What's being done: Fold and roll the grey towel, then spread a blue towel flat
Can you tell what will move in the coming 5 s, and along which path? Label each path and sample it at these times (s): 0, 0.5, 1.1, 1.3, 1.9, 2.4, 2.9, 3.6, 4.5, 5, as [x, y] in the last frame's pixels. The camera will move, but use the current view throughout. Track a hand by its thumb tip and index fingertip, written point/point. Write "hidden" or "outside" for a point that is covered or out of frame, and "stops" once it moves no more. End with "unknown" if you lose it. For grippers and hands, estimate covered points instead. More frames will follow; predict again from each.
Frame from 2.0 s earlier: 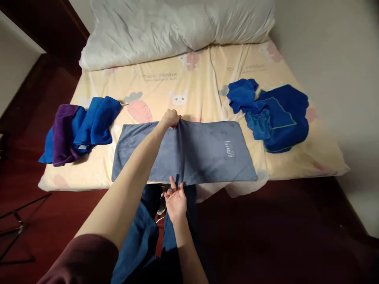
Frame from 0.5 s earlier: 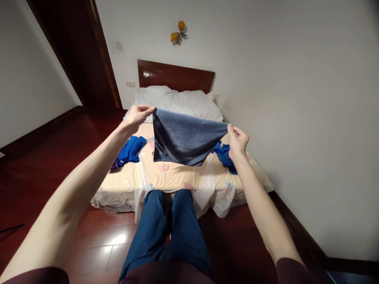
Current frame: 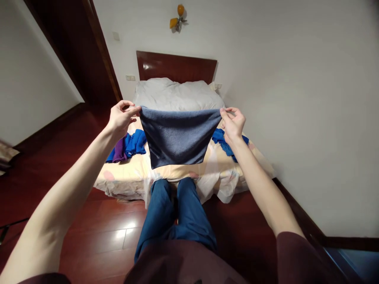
grey towel: [179, 136] [177, 155] [178, 157] [176, 134] [176, 160] [176, 160] [176, 161] stops
left hand: [141, 107]/[135, 107] [140, 145]/[138, 141] [156, 132]/[152, 134] [153, 119]/[151, 119] [159, 171]/[156, 172] [158, 171]/[154, 174] [158, 175]/[155, 177] [163, 154]/[159, 158] [161, 145]/[159, 144] [163, 145]/[162, 145]
right hand: [221, 106]/[225, 111] [214, 145]/[218, 143] [200, 134]/[204, 135] [202, 120]/[205, 122] [192, 170]/[196, 171] [196, 173]/[199, 174] [194, 177]/[196, 176] [189, 156]/[192, 159] [191, 143]/[191, 146] [190, 144]/[191, 146]

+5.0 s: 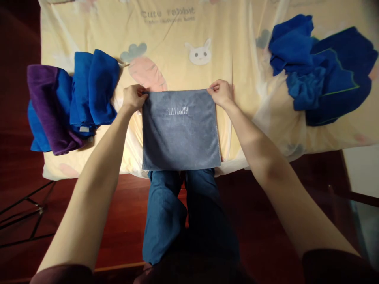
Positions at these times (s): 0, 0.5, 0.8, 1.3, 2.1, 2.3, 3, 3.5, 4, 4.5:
grey towel: [180, 130] [181, 128] [181, 119] stops
left hand: [148, 95]/[146, 92] [145, 91]/[143, 88] [142, 86]/[138, 76] [172, 97]/[164, 88] [171, 124]/[162, 110] [181, 136]/[174, 121] [160, 163]/[153, 146] [165, 194]/[155, 181] [160, 181]/[153, 169] [150, 169]/[146, 157]
right hand: [209, 84]/[209, 87] [212, 81]/[212, 81] [210, 74]/[209, 68] [184, 92]/[188, 83] [190, 119]/[194, 105] [181, 131]/[183, 117] [213, 148]/[216, 132] [205, 187]/[209, 171] [219, 168]/[221, 156] [220, 160]/[219, 149]

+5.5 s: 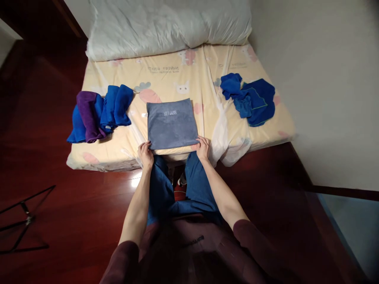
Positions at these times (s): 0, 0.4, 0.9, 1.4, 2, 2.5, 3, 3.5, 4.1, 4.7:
left hand: [149, 150]/[153, 143] [149, 154]/[153, 147] [149, 155]/[154, 146] [151, 150]/[152, 148] [150, 148]/[150, 148] [150, 148]/[151, 148] [151, 147]/[151, 148] [159, 155]/[160, 147] [160, 153]/[158, 142] [154, 152]/[157, 141]

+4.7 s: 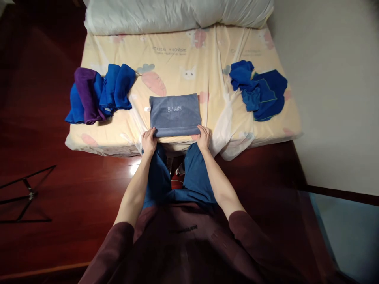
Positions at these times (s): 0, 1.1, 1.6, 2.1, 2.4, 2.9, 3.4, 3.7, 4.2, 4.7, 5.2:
grey towel: [175, 117] [173, 121] [173, 123] [173, 123] [173, 122] [175, 125] stops
right hand: [201, 135]/[197, 126] [201, 129]/[202, 126] [200, 129]/[200, 129] [194, 136]/[192, 130] [194, 137]/[192, 128] [197, 136]/[195, 132] [200, 130]/[200, 131] [200, 129]/[202, 131] [200, 132]/[199, 129] [193, 136]/[193, 129] [199, 136]/[196, 127]

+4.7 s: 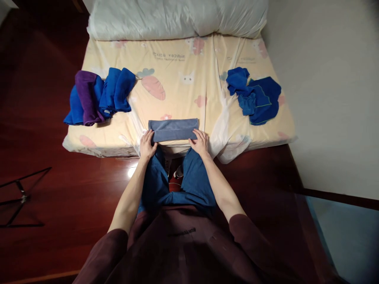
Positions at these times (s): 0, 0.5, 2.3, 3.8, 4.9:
grey towel: [174, 130] [173, 130] [172, 131] [176, 131] [165, 102]
left hand: [156, 143]/[156, 131] [150, 144]/[153, 132] [146, 136]/[144, 130] [164, 129]/[165, 125] [152, 123]/[149, 119]
right hand: [191, 139]/[192, 132] [197, 138]/[194, 130] [197, 128]/[198, 129] [197, 136]/[195, 138] [155, 89]/[159, 79]

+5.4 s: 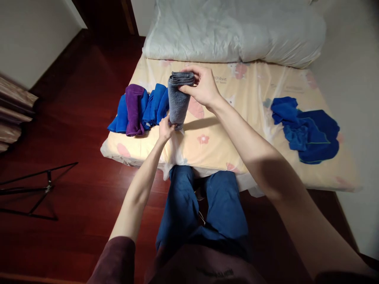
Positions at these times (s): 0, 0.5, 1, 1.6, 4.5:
bright blue towel: [284, 110] [284, 110] [284, 110] [284, 110] outside
left hand: [175, 125]/[174, 121] [173, 126]/[170, 117] [190, 218]/[197, 206] [204, 179]/[206, 177] [207, 218]/[212, 214]
right hand: [174, 89]/[178, 75] [169, 96]/[174, 78] [216, 191]/[220, 181] [222, 213]/[216, 210] unknown

